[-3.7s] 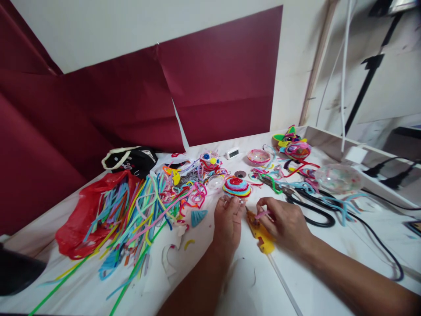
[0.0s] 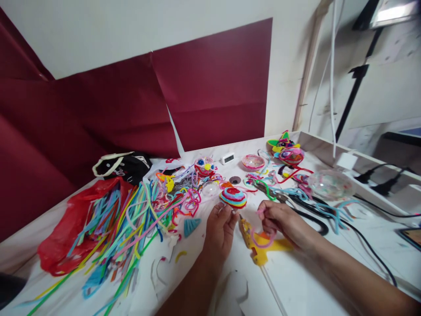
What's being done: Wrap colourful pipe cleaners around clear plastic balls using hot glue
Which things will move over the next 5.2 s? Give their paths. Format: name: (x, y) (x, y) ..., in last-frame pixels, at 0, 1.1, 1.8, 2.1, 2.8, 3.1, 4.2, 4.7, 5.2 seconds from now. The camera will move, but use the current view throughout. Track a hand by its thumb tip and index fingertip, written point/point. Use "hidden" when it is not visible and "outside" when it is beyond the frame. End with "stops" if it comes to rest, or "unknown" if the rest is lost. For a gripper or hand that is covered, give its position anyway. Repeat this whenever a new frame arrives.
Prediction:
plastic ball wrapped in striped pipe cleaners: (233, 198) (229, 196) (222, 195) (220, 194) (215, 192) (218, 194) (225, 196) stops
curled pink pipe cleaner: (255, 237) (248, 211) stops
yellow hot glue gun: (257, 244) (257, 244) (257, 244) (259, 245) (257, 254) (259, 231) (258, 239) stops
left hand: (232, 206)/(226, 205) (230, 207)/(222, 209) (223, 202)/(216, 203) (221, 202)/(215, 203) (216, 200)/(210, 202) (217, 201)/(213, 203) (227, 205)/(220, 209) stops
right hand: (263, 214)/(262, 218) (254, 216)/(250, 212) (294, 250)/(272, 237) (286, 246)/(271, 238) (268, 248)/(258, 241) (261, 233)/(256, 228) (260, 240)/(258, 237) (260, 241)/(259, 239) (263, 242)/(261, 240)

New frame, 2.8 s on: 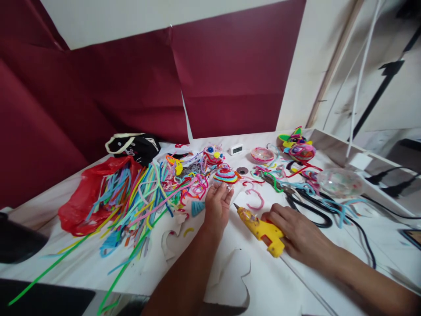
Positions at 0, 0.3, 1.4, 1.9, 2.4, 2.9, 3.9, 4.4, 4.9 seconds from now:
plastic ball wrapped in striped pipe cleaners: (226, 176) (229, 178) (237, 181) stops
yellow hot glue gun: (265, 233) (272, 212) (269, 220) stops
left hand: (226, 183)/(220, 185) (229, 184)/(223, 186) (239, 188)/(230, 193) stops
right hand: (274, 231)/(264, 224) (271, 215)/(265, 212) (268, 222)/(265, 220) (268, 223)/(266, 222) stops

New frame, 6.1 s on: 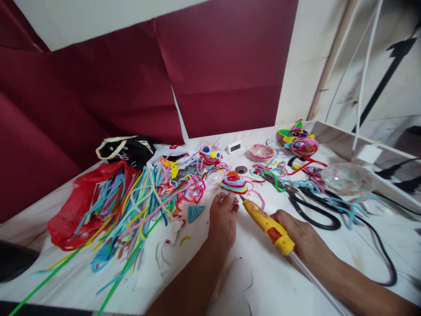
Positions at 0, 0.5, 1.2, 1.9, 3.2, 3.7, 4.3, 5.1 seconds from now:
plastic ball wrapped in striped pipe cleaners: (234, 184) (232, 184) (232, 184) (224, 182) (227, 183) (231, 184) stops
curled pink pipe cleaner: (261, 197) (261, 197) (261, 197) (261, 197) (245, 202) (242, 199) (240, 219) (241, 221)
yellow hot glue gun: (271, 228) (272, 228) (273, 227) (264, 242) (260, 256) stops
left hand: (236, 194)/(227, 198) (234, 193)/(225, 197) (232, 192)/(224, 196) (225, 189)/(217, 192) (230, 190)/(223, 192) (231, 191)/(224, 191) (232, 192)/(224, 190) (237, 194)/(226, 190)
right hand: (272, 230)/(272, 232) (275, 232)/(273, 230) (275, 232)/(274, 230) (272, 244)/(267, 236) (246, 201)/(250, 206) (243, 197)/(245, 203) stops

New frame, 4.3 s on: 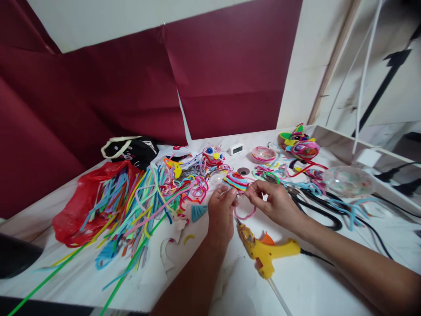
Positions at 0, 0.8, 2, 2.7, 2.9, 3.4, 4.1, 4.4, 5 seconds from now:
plastic ball wrapped in striped pipe cleaners: (237, 183) (237, 181) (235, 181) (238, 182) (239, 181) (240, 181) (243, 182) (244, 182) (247, 184)
curled pink pipe cleaner: (245, 217) (246, 218) (247, 214) (252, 195) (252, 195) (251, 195) (260, 194) (262, 193) (265, 192)
right hand: (249, 195)/(252, 200) (247, 195)/(251, 201) (247, 196)/(251, 199) (246, 195)/(253, 200) (245, 196)/(253, 200) (245, 195)/(253, 198) (250, 194)/(260, 202) (252, 193)/(260, 196) (253, 196)/(253, 180)

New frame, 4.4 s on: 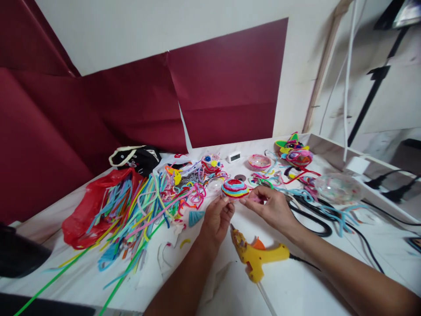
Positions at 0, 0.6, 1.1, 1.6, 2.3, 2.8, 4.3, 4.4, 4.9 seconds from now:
plastic ball wrapped in striped pipe cleaners: (235, 189) (239, 191) (241, 192) (243, 192) (244, 193) (244, 191) (242, 195) (242, 195) (242, 199)
curled pink pipe cleaner: (253, 199) (256, 198) (256, 199) (257, 200) (256, 201) (255, 200) (248, 205) (248, 205) (247, 208)
left hand: (230, 197)/(225, 197) (232, 199)/(228, 197) (234, 200)/(230, 198) (236, 200)/(234, 194) (236, 200)/(236, 190) (233, 198)/(233, 189) (237, 202)/(230, 188) (238, 203)/(232, 188) (241, 208)/(234, 191)
right hand: (242, 199)/(251, 202) (243, 202)/(245, 187) (244, 204)/(245, 186) (246, 204)/(246, 185) (247, 205)/(247, 184) (247, 203)/(247, 184) (248, 210)/(244, 188) (249, 211)/(244, 190) (249, 209)/(242, 192)

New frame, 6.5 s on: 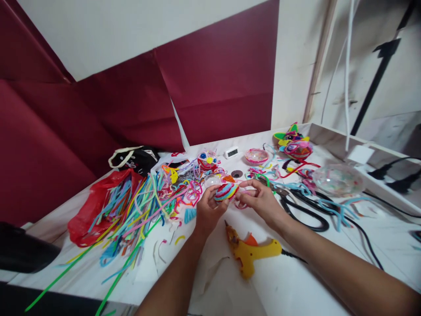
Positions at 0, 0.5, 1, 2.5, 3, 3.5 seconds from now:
plastic ball wrapped in striped pipe cleaners: (226, 192) (227, 192) (227, 193) (228, 192) (226, 194) (234, 196)
curled pink pipe cleaner: (240, 204) (241, 202) (242, 198) (246, 191) (245, 196) (253, 197)
left hand: (228, 199)/(220, 187) (229, 200)/(222, 187) (231, 201)/(221, 188) (233, 201)/(223, 183) (230, 201)/(223, 184) (236, 202)/(231, 187)
right hand: (234, 196)/(241, 187) (235, 196)/(241, 187) (236, 195)/(243, 185) (239, 195)/(247, 183) (237, 199)/(247, 187) (244, 201)/(256, 189)

